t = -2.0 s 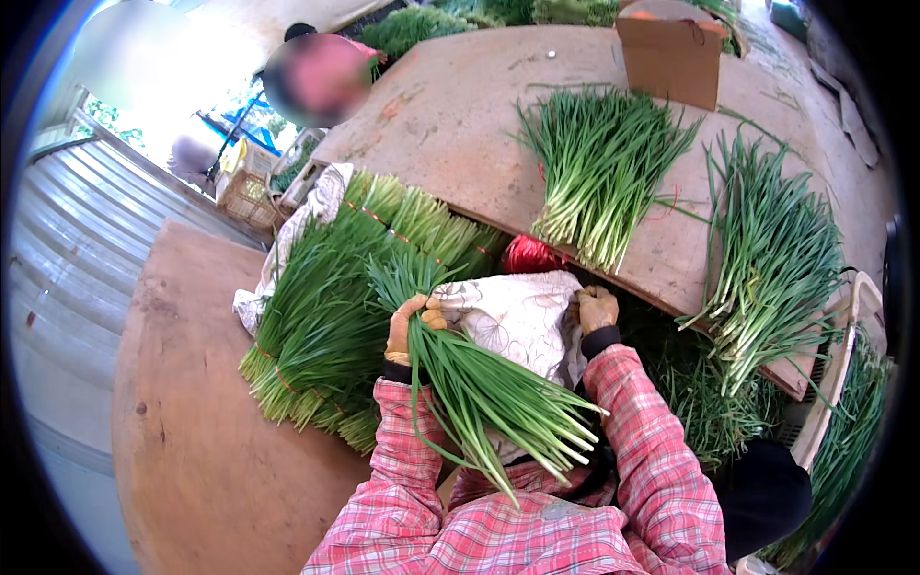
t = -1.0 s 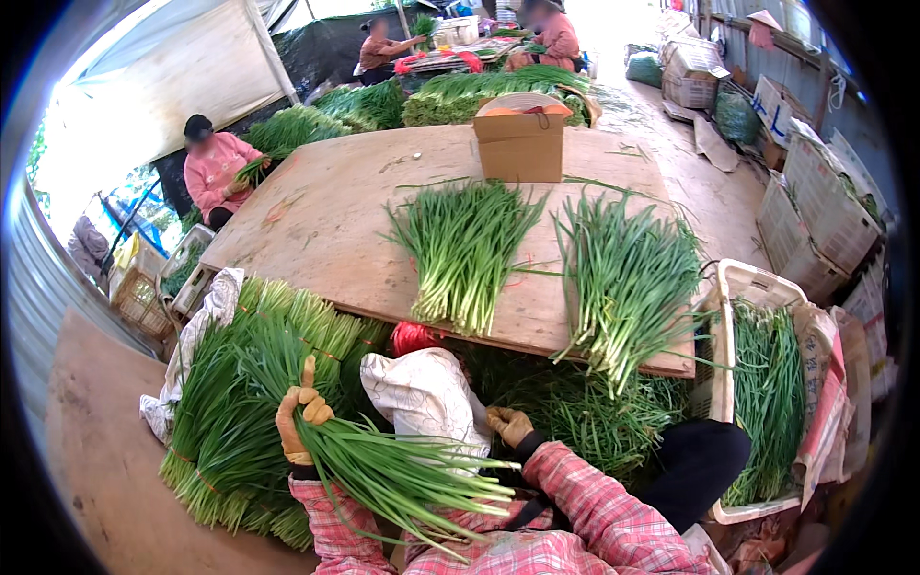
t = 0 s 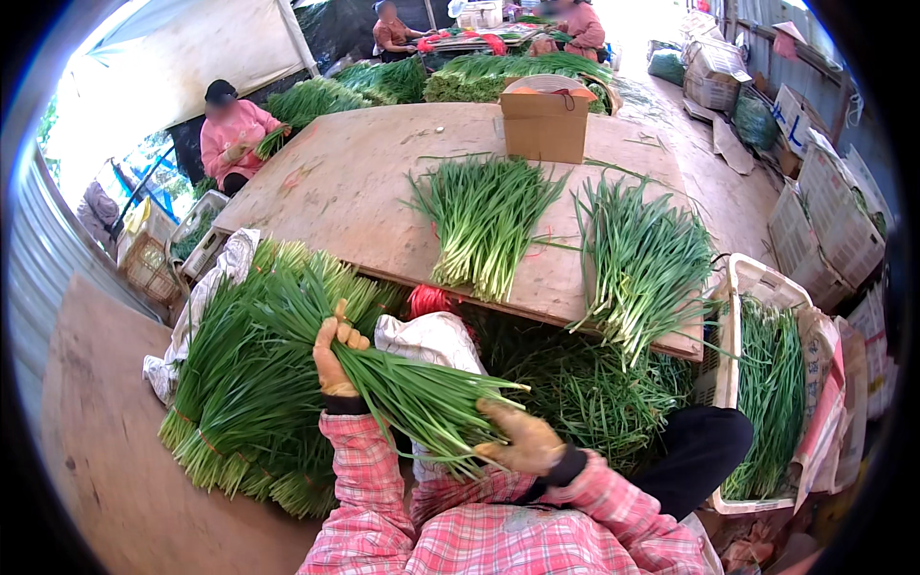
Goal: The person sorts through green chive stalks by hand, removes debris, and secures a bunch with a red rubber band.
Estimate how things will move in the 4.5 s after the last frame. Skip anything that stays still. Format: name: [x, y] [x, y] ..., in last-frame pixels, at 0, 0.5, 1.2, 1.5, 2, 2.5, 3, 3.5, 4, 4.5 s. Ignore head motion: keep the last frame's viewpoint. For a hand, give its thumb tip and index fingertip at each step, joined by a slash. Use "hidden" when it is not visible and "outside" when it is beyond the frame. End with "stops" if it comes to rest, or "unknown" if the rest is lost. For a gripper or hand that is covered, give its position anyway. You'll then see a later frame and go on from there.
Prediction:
handful of green chives: [395, 381] [421, 397] [414, 406] [418, 405] [406, 401] [395, 422] [406, 423] [409, 375] [447, 299] [571, 372]
left hand: [327, 319]/[339, 300] [346, 347]/[352, 335] [351, 352]/[358, 343] [339, 348]/[347, 335] [315, 347]/[324, 329] [295, 343]/[305, 336] [296, 343]/[305, 341] [314, 279]/[334, 263] [441, 187]/[448, 179] [620, 207]/[628, 225]
right hand: [484, 445]/[488, 402] [524, 421]/[528, 410] [510, 441]/[508, 425] [562, 445]/[563, 443] [591, 414]/[586, 417] [548, 445]/[546, 443] [506, 405]/[509, 378] [565, 413]/[554, 427] [544, 429]/[590, 327] [586, 372]/[545, 335]

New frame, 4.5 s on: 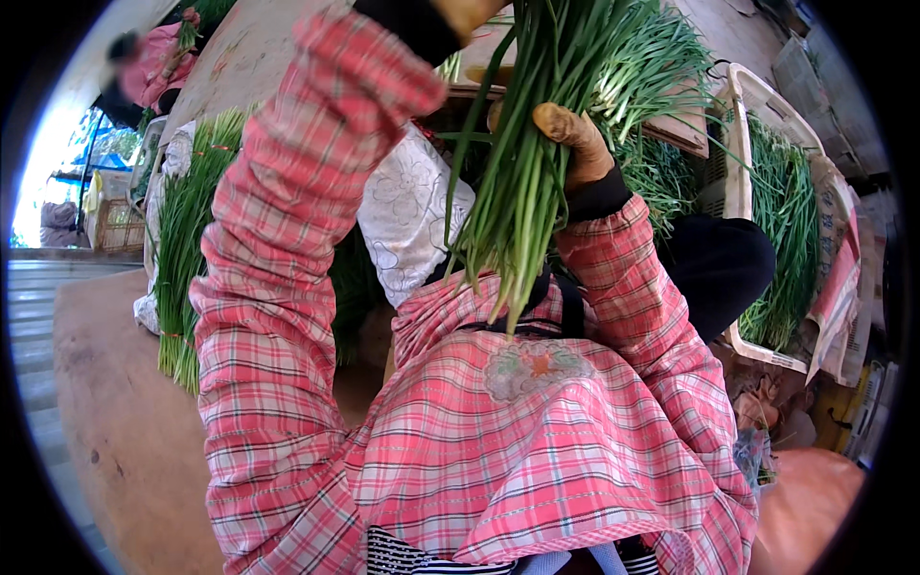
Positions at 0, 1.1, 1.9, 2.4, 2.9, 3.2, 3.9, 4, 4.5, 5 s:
handful of green chives: [535, 129] [514, 135] stops
left hand: outside [506, 211]/[524, 213] [509, 232]/[521, 227] [520, 242]/[527, 225] [521, 242]/[528, 225] [510, 223]/[526, 217] [493, 205]/[521, 218] [490, 203]/[522, 216] [484, 199]/[523, 211] [478, 194]/[523, 205]
right hand: [554, 126]/[497, 95] [530, 219]/[533, 201] [528, 215]/[528, 206] [531, 188]/[536, 172] [524, 192]/[532, 176] [551, 186]/[547, 182] [529, 182]/[531, 172] [532, 179]/[534, 172] [519, 177]/[525, 165] [577, 182]/[584, 171]

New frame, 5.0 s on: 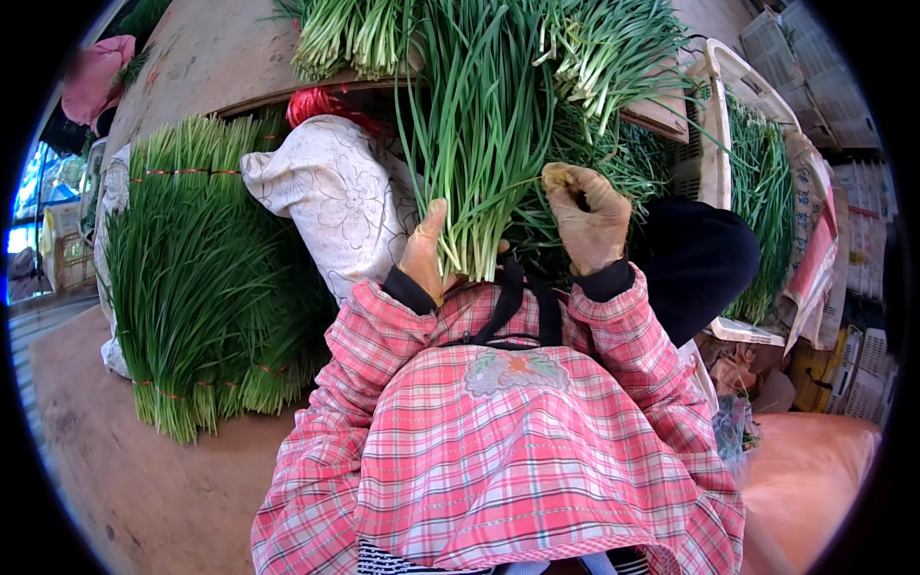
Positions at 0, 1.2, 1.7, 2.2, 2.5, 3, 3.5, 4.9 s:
left hand: [435, 199]/[486, 203] [440, 208]/[471, 209] [437, 209]/[466, 208] [443, 206]/[480, 207] [454, 211]/[476, 213] [460, 212]/[479, 211] [458, 213]/[480, 214] [481, 233]/[485, 213]
right hand: [549, 180]/[557, 168] [502, 215]/[503, 195] [483, 212]/[493, 189] [533, 182]/[528, 176] [484, 212]/[496, 180] [505, 192]/[509, 188] [499, 211]/[507, 198] [493, 179]/[495, 178]

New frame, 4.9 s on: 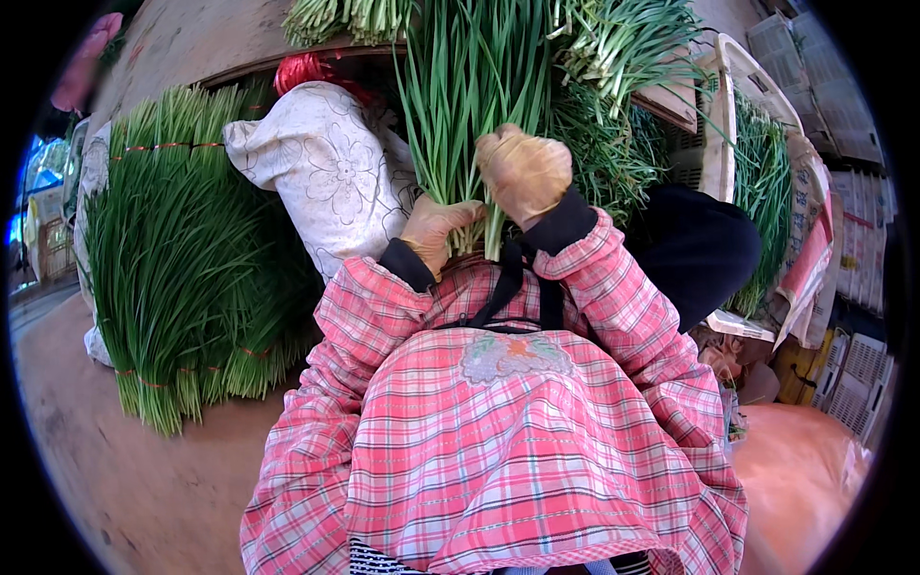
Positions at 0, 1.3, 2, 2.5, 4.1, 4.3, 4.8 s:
handful of green chives: [471, 108] [477, 117] [480, 118] [477, 113] [559, 8] outside outside
left hand: [481, 211]/[485, 190] [447, 172]/[486, 186] [457, 177]/[492, 187] [453, 188]/[482, 189] [457, 175]/[402, 72] [430, 52]/outside outside
right hand: [496, 155]/[498, 153] [490, 222]/[483, 201] [555, 212]/[570, 198] [531, 191]/[521, 170] [470, 114]/[465, 79] outside outside

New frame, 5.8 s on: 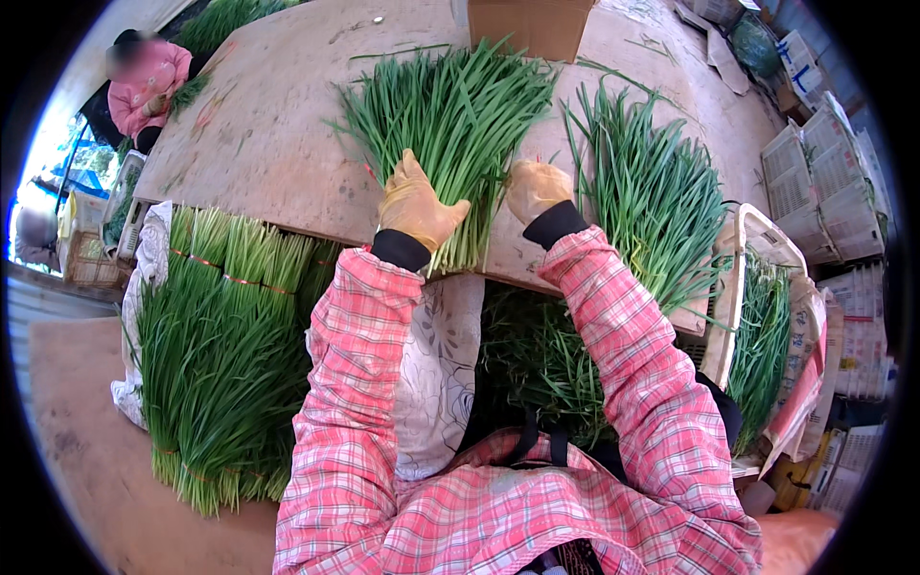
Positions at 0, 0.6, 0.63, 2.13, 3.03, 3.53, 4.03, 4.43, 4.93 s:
red rubber band: [529, 176] [529, 176] [529, 176] [529, 176] [515, 199] [506, 213] [504, 198] [507, 196] [492, 166]
left hand: [460, 204]/[401, 152] [464, 205]/[406, 152] [463, 205]/[404, 152] [461, 206]/[406, 150] [465, 209]/[409, 151] [453, 184]/[405, 139] [371, 164]/[372, 172] [374, 167]/[379, 174] [379, 152]/[380, 160]
right hand: [510, 183]/[517, 183] [548, 258]/[541, 256] [524, 302]/[519, 296] [480, 235]/[479, 229] [535, 222]/[534, 217] [503, 208]/[495, 191] [503, 190]/[497, 193] [508, 190]/[502, 195] [491, 171]/[485, 183]

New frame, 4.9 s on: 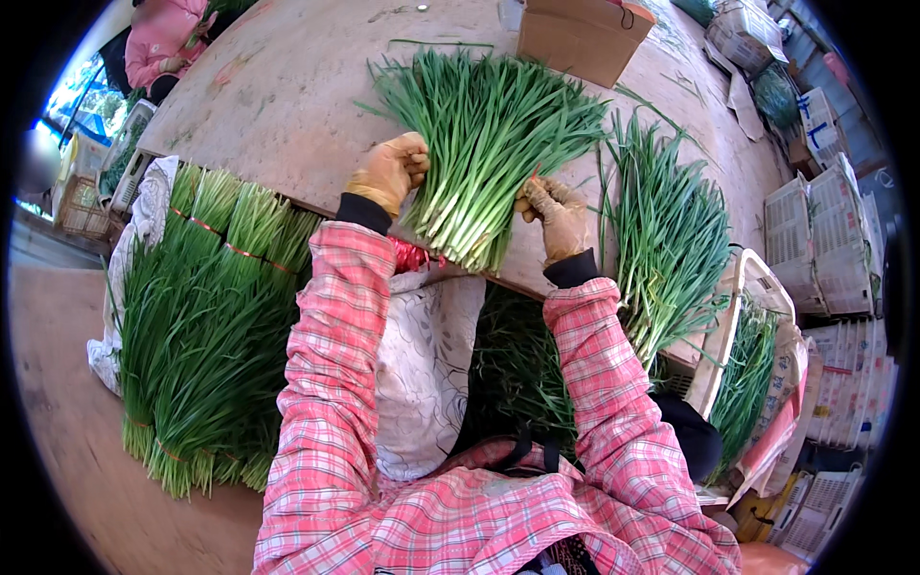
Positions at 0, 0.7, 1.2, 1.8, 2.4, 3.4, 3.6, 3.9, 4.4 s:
handful of green chives: [482, 151] [463, 161] [504, 160] [487, 157] [492, 161] stops
large bunch of green chives: [482, 154] [463, 164] [505, 160] [487, 157] [491, 161] stops
red rubber band: [533, 178] [469, 173] [442, 181] [418, 185] [424, 198] [432, 192] [430, 192] [425, 189] [448, 184]
left hand: [418, 142]/[417, 149] [455, 243]/[404, 214] [484, 220]/[465, 190] [415, 214]/[422, 212] [414, 194]/[419, 193] [423, 190]/[427, 189] [423, 190]/[426, 192] [421, 191]/[423, 189] [451, 199]/[434, 182]
right hand: [531, 183]/[521, 193] [471, 167]/[461, 180] [443, 196]/[438, 203] [422, 195]/[430, 194] [428, 201]/[436, 198] [427, 197]/[440, 194] [427, 198]/[440, 195] [426, 196]/[433, 184] [452, 191]/[451, 202]

